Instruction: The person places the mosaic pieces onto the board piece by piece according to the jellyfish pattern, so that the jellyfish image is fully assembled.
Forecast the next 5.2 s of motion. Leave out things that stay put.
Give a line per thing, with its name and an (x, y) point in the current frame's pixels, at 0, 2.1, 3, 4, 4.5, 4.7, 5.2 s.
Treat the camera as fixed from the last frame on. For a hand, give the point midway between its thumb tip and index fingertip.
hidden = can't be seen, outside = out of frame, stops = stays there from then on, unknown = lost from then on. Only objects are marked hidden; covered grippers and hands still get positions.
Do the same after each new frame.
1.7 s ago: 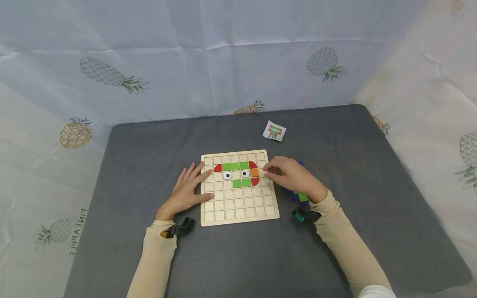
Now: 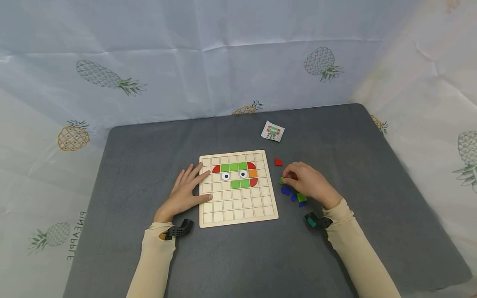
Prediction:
green square tile: (282, 180) (226, 186) stops
right hand: (284, 181) (223, 185) (227, 191) (289, 174) (295, 173) stops

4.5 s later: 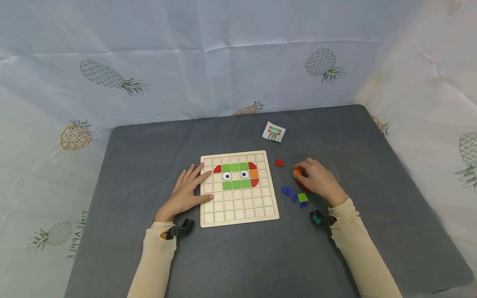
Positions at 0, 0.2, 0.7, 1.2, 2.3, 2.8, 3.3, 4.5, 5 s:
orange square tile: (297, 172) (298, 172) (297, 173) (291, 168) (226, 165) (217, 172) (217, 176) stops
right hand: (296, 174) (296, 172) (295, 173) (288, 170) (221, 168) (211, 176) (211, 179) (227, 178) (263, 166)

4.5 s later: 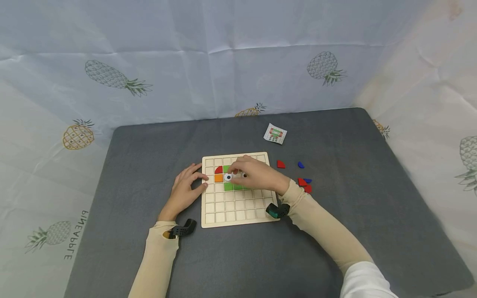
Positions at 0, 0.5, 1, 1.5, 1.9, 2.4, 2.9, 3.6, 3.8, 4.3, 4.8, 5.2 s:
red quarter-circle tile: (302, 182) (302, 182) (302, 182) (302, 182) (301, 180) (297, 177) (272, 174) (233, 174) (226, 178) (220, 185) stops
right hand: (229, 179) (265, 167) (292, 167) (302, 178) (301, 184) (295, 181) (267, 177) (229, 180) (222, 184) (217, 190) stops

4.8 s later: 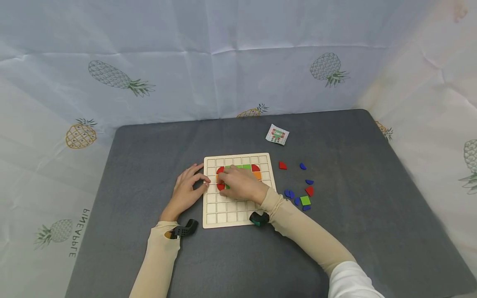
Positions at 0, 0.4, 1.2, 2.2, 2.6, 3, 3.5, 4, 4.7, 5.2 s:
green square tile: (305, 200) (305, 200) (305, 200) (305, 200) (305, 200) (305, 200) (306, 200) (308, 200) (294, 180) (270, 171)
right hand: (219, 190) (219, 189) (240, 174) (295, 164) (308, 166) (310, 179) (308, 199) (309, 204) (298, 182) (272, 171)

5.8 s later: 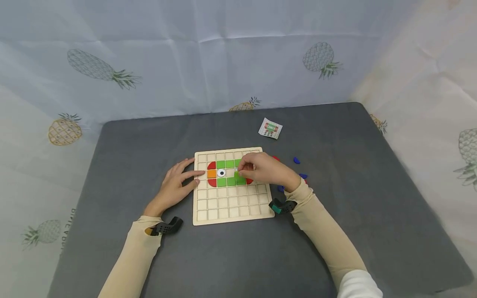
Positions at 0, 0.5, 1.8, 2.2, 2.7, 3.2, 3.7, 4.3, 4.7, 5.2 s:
green square tile: (238, 175) (231, 190) stops
red quarter-circle tile: (277, 158) (277, 158) hidden (276, 157) (275, 156) (260, 159) (246, 178) (241, 191) stops
right hand: (239, 175) (231, 189) (267, 156) (274, 159) (274, 158) (259, 159) (244, 177) (240, 190) stops

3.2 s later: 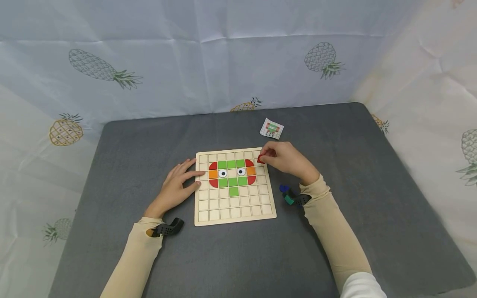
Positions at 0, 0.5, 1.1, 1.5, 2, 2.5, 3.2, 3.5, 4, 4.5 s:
red quarter-circle tile: (262, 159) (248, 178) (243, 191) stops
red quarter-circle tile: (305, 185) (305, 185) (305, 185) (305, 185) (305, 185) (305, 185) (305, 185) (306, 186) (300, 179) (280, 162)
right hand: (261, 159) (246, 178) (242, 190) (240, 191) (241, 192) (255, 168) (304, 180) (305, 188) (298, 183) (279, 162)

